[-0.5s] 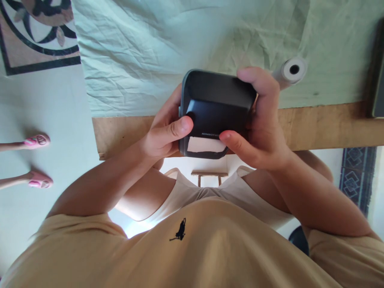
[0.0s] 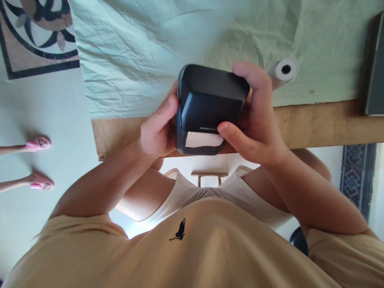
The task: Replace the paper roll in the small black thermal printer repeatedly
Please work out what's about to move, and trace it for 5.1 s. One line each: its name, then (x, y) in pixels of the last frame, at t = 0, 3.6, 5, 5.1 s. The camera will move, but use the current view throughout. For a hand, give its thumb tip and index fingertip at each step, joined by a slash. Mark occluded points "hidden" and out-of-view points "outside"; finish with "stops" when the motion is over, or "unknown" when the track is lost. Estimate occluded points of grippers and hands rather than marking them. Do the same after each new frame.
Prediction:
thin paper roll with wide black core: hidden (216, 111) (353, 74) (358, 72)
left hand: (179, 83)/(199, 77) (171, 86)/(205, 96) (175, 91)/(209, 98) (167, 89)/(207, 100)

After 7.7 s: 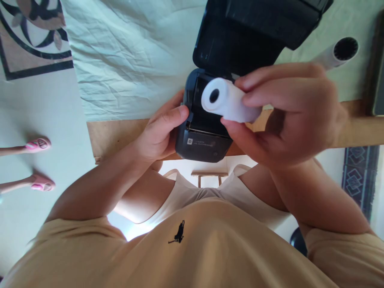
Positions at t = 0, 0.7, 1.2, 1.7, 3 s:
thick white paper roll: (231, 102) (210, 115) (214, 118) hidden hidden
left hand: (175, 98)/(200, 100) (181, 99)/(206, 99) (202, 147)/(198, 71) (200, 140)/(193, 73) (156, 79)/(195, 93)
right hand: (226, 113)/(235, 105) (209, 125)/(215, 130) (231, 132)/(229, 102) (259, 106)/(254, 62) (229, 136)/(226, 64)

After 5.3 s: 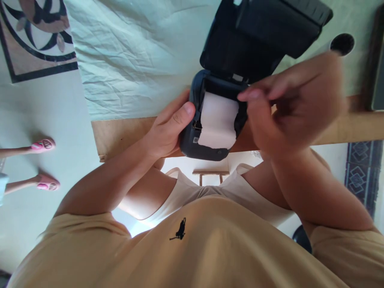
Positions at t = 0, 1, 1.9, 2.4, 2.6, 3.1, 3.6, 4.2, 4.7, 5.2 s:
thin paper roll with wide black core: (333, 50) (333, 50) (333, 50) (333, 50) (324, 58) (307, 63) (233, 103) (208, 111) (210, 119) hidden
thick white paper roll: (220, 112) hidden (271, 76) (267, 75) stops
left hand: (195, 93)/(213, 103) (196, 93)/(209, 91) (193, 92)/(207, 90) (191, 87)/(209, 90) (193, 90)/(210, 93) (191, 89)/(208, 91) (189, 92)/(206, 95) (188, 99)/(209, 97) (209, 142)/(201, 69) (207, 137)/(197, 74)

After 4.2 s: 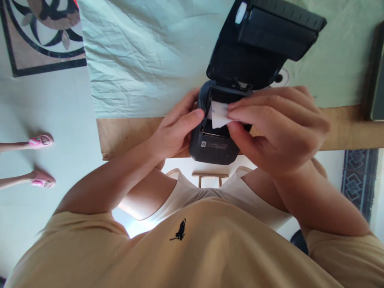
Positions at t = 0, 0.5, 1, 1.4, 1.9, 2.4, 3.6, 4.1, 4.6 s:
small black thermal printer: (221, 121) (221, 120) (223, 120) (225, 120) (225, 119) (223, 110) (220, 108) (220, 110) (224, 112)
left hand: (199, 101)/(218, 100) (216, 144)/(210, 73) (214, 139)/(206, 77) (214, 129)/(220, 104) (203, 127)/(216, 109) (192, 80)/(212, 82) (177, 84)/(203, 83) (193, 72)/(211, 99) (199, 88)/(217, 93)
right hand: (234, 119)/(229, 123) (241, 141)/(242, 137) (290, 111)/(286, 114) (233, 126)/(256, 122) (230, 142)/(243, 124) (236, 120)/(231, 106) (226, 132)/(244, 76) (225, 144)/(244, 73) (240, 135)/(268, 67)

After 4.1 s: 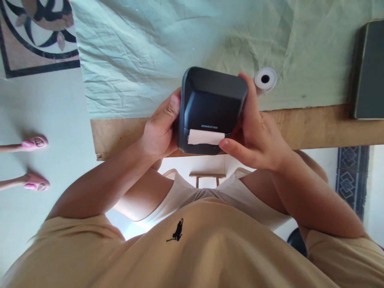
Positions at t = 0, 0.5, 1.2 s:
small black thermal printer: (211, 110) (214, 112) (210, 120)
left hand: (182, 74)/(201, 99) (189, 89)/(208, 93) (197, 100)/(207, 105)
right hand: (216, 143)/(234, 74) (228, 134)/(254, 68) (235, 106)/(231, 109)

